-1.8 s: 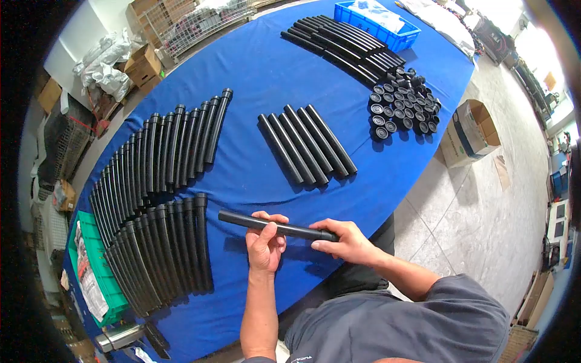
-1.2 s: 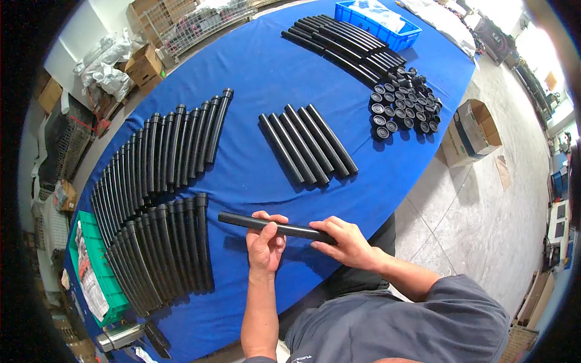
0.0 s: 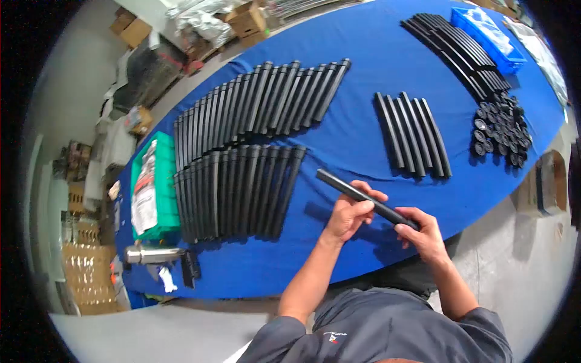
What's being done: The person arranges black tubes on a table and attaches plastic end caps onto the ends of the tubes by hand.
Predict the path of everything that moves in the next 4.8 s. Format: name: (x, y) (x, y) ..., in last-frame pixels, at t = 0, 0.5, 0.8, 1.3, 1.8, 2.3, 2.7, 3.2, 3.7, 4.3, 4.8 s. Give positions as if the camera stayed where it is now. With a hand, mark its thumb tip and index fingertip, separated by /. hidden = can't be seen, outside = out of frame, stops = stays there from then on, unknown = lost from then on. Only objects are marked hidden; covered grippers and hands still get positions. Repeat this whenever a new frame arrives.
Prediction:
black tube with end cap: (368, 201) (378, 208) (360, 197) (291, 89) (292, 92) stops
black plastic tube: (391, 130) (391, 130) (391, 130) (391, 130) (391, 130) (391, 130) (391, 130) (358, 137) (367, 161) stops
black plastic end cap: (479, 150) (479, 150) (479, 150) (479, 150) (479, 150) (479, 150) (479, 150) (479, 150) (479, 150) (481, 153) (428, 196)
left hand: (369, 204)/(367, 188) (382, 220)/(390, 201) (365, 206)/(372, 187) (301, 87)/(292, 82) (301, 88)/(293, 84) (305, 87)/(293, 80) (406, 155)/(407, 126) (372, 136)/(357, 115) (376, 160)/(370, 141) stops
right hand: (397, 227)/(395, 214) (412, 224)/(408, 213) (415, 217)/(419, 195) (419, 214)/(423, 200) (421, 213)/(423, 202) (421, 215)/(423, 205) (421, 214)/(423, 205) (422, 212)/(423, 205) (469, 177)/(480, 158) (481, 162)/(484, 153) (429, 206)/(435, 189)

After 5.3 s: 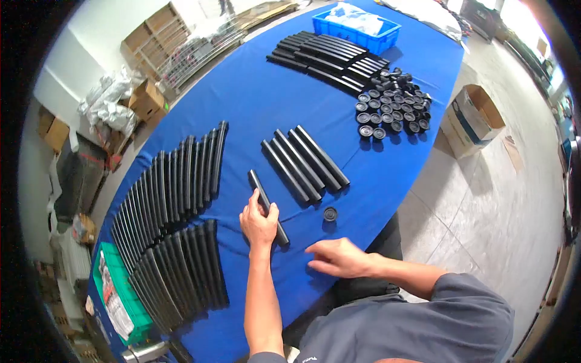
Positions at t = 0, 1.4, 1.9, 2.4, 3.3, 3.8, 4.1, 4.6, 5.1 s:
black plastic tube: (269, 208) (297, 267) (296, 270) (297, 273) (289, 275) (296, 274) (298, 277) (305, 272) (281, 273)
left hand: (273, 206)/(257, 191) (292, 278)/(282, 271) (287, 284)/(278, 275) (291, 286)/(283, 272) (295, 288)/(297, 286) (294, 287)/(286, 276) (296, 291)/(290, 279) (286, 291)/(283, 280) (267, 283)/(271, 264)
right hand: (313, 266)/(310, 252) (310, 273)/(297, 257) (312, 272)/(302, 258) (313, 272)/(303, 258) (310, 276)/(305, 264) (312, 275)/(301, 258) (315, 276)/(304, 263) (314, 273)/(310, 264) (315, 281)/(307, 268)

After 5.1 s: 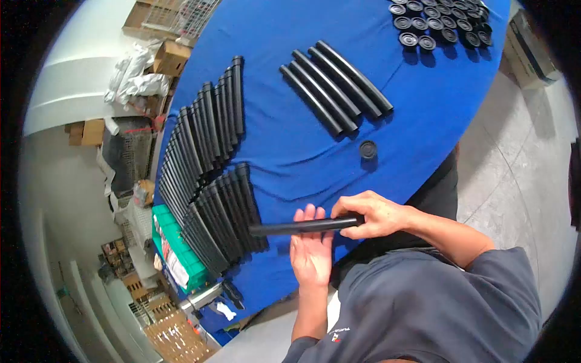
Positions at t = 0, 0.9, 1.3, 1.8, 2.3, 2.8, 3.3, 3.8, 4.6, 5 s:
black plastic tube: (307, 226) (324, 232) (323, 233) (327, 228) (294, 217) (288, 197) (283, 198) (283, 198) (286, 197) (295, 185)
black plastic end cap: (368, 150) (368, 150) (368, 150) (368, 150) (368, 150) (370, 146) (351, 177) (344, 181) (347, 184) (364, 179)
left hand: (291, 236)/(300, 212) (330, 240)/(320, 223) (327, 241)/(323, 226) (327, 239)/(317, 218) (313, 225)/(307, 197) (310, 195)/(303, 182) (304, 199)/(293, 185) (306, 196)/(296, 184) (310, 194)/(302, 185) (311, 188)/(305, 171)
right hand: (343, 237)/(337, 219) (342, 237)/(335, 217) (343, 239)/(328, 217) (341, 232)/(333, 213) (338, 214)/(334, 198) (372, 167)/(352, 142) (342, 194)/(336, 170) (336, 199)/(329, 177) (337, 199)/(329, 179) (340, 203)/(339, 176)

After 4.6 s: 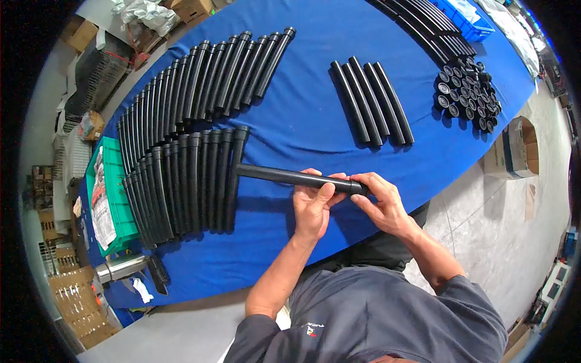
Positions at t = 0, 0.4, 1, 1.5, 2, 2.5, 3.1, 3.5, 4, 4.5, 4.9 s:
black plastic tube: (299, 179) (317, 170) (319, 165) (317, 165) (324, 169) (322, 169) (323, 169) stops
black plastic end cap: (359, 188) (375, 189) (374, 182) (373, 178) (381, 180) (377, 185) (376, 191) (374, 191) (374, 193) stops
left hand: (329, 184)/(321, 173) (339, 177)/(333, 161) (318, 161)/(318, 156) (315, 162)/(314, 153) (318, 168)/(315, 157) (320, 168)/(317, 157) (325, 165)/(325, 158) (322, 164)/(322, 158) (326, 167)/(323, 156) stops
right hand: (354, 197)/(354, 177) (357, 201)/(359, 177) (358, 188)/(361, 171) (368, 205)/(370, 165) (360, 185)/(362, 174) (359, 191)/(364, 173) (361, 197)/(367, 179) (360, 195)/(365, 180) (358, 199)/(364, 178) stops

